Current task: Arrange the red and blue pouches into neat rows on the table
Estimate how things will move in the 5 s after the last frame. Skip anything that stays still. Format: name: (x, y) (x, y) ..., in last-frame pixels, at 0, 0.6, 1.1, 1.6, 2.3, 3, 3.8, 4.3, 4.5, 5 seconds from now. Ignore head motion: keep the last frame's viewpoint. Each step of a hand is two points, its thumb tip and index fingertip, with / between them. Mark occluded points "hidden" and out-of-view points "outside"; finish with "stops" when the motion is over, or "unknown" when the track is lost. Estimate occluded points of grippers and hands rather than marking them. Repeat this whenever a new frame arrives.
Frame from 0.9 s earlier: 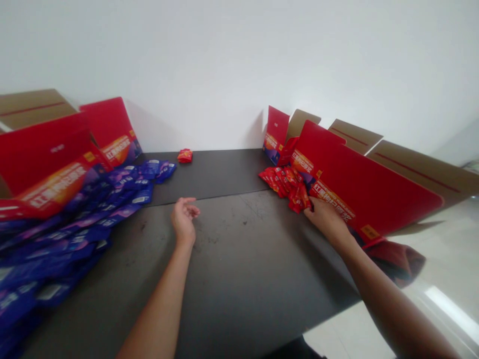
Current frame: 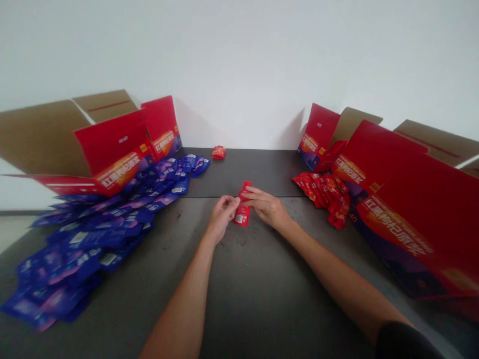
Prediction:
red pouch: (243, 206) (235, 195) (245, 164) (233, 153) (241, 147) (231, 153) stops
left hand: (239, 200)/(238, 203) (236, 198)/(235, 197) (220, 189)/(227, 191) (215, 190)/(227, 192) (215, 189)/(229, 194) (213, 189)/(229, 194) (224, 196)/(228, 198) stops
right hand: (253, 204)/(241, 206) (244, 203)/(239, 207) (244, 168)/(248, 174) (233, 155)/(234, 160) (239, 151)/(240, 150) (228, 157)/(231, 157) (230, 156)/(230, 156) (229, 156)/(229, 154) (229, 157)/(229, 155) (243, 176)/(245, 160)

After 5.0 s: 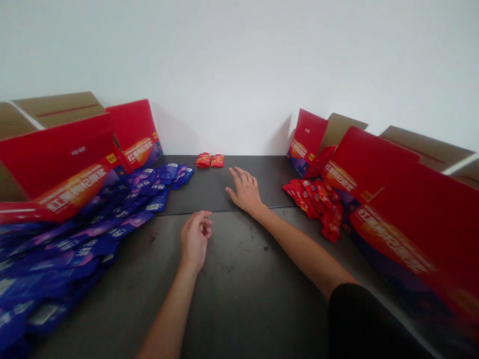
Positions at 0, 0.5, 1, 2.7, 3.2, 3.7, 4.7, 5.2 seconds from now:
red pouch: hidden hidden (337, 223) (230, 193) hidden hidden (217, 159) (216, 160)
right hand: (229, 187)/(230, 169) (329, 230)/(337, 222) (343, 229)/(342, 228) (234, 202)/(236, 206) unknown

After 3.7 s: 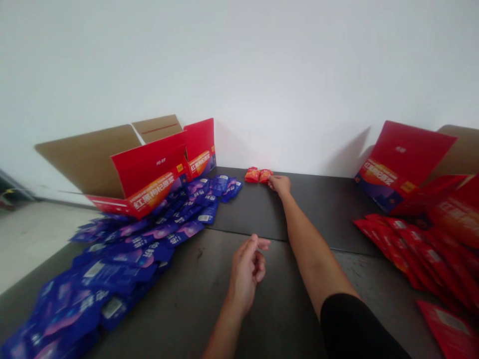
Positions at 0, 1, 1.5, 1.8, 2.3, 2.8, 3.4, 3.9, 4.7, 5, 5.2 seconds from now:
red pouch: (451, 330) (451, 330) (451, 330) (451, 330) (451, 330) outside (288, 283) (282, 252) (276, 172) (282, 174) (281, 178)
left hand: (255, 236)/(268, 244) (255, 236)/(270, 245) (255, 236)/(269, 244) (267, 242)/(268, 246) (274, 250)/(265, 251) (274, 250)/(265, 252) (286, 260)/(291, 258) (275, 249)/(281, 249) (269, 243)/(280, 242) (266, 242)/(279, 243) (264, 241)/(278, 244)

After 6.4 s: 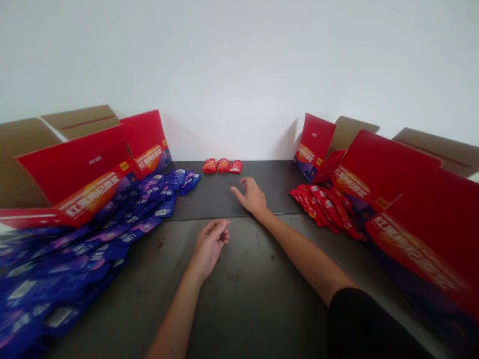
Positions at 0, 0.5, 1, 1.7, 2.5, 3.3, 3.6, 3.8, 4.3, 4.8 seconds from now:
red pouch: hidden hidden hidden hidden hidden hidden hidden hidden (343, 218) (354, 221)
right hand: (235, 189)/(241, 183) (264, 219)/(264, 210) (231, 166)/(237, 169) (237, 168)/(240, 169) (235, 171)/(233, 169) (232, 170)/(230, 165) (240, 189)/(239, 178) (275, 220)/(278, 200) (343, 232)/(340, 223) (368, 223)/(360, 211)

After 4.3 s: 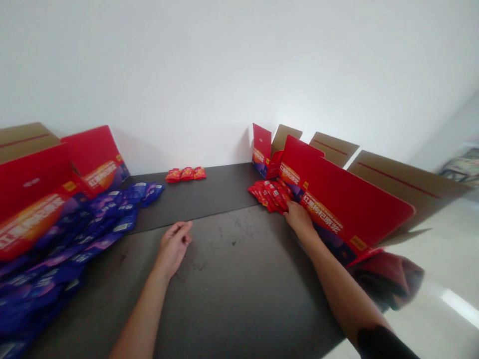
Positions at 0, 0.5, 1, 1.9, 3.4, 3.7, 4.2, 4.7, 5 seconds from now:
red pouch: (285, 201) (290, 202) (203, 232) (207, 174) (198, 172) stops
left hand: (192, 224)/(188, 228) (191, 224)/(188, 228) (193, 224)/(204, 223) (181, 218)/(186, 214) (182, 218)/(190, 219) stops
right hand: (286, 212)/(284, 206) (296, 201)/(293, 193) (210, 219)/(208, 225) (211, 179)/(212, 182) (204, 170)/(207, 172) (204, 168)/(212, 167) (240, 203)/(241, 195) (282, 206)/(280, 199) (280, 206)/(281, 198)

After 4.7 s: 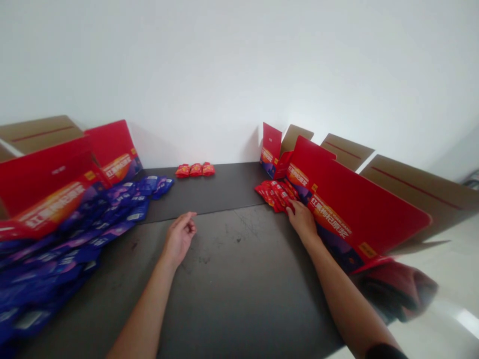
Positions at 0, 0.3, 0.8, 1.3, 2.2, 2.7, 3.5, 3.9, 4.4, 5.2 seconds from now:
red pouch: (289, 202) (289, 202) (289, 201) (210, 230) (197, 226) (223, 176) (222, 170) (219, 169) stops
left hand: (191, 214)/(194, 214) (191, 214)/(195, 214) (191, 214)/(195, 214) (207, 221)/(216, 226) (204, 223)/(207, 226) (191, 212)/(211, 214) (189, 212)/(206, 214) (191, 212)/(207, 214) (203, 217)/(205, 218) (205, 220)/(205, 219)
right hand: (289, 207)/(287, 200) (287, 207)/(287, 199) (294, 204)/(289, 198) (224, 230)/(212, 230) (200, 218)/(199, 210) (224, 168)/(226, 167) (217, 172)/(220, 169) stops

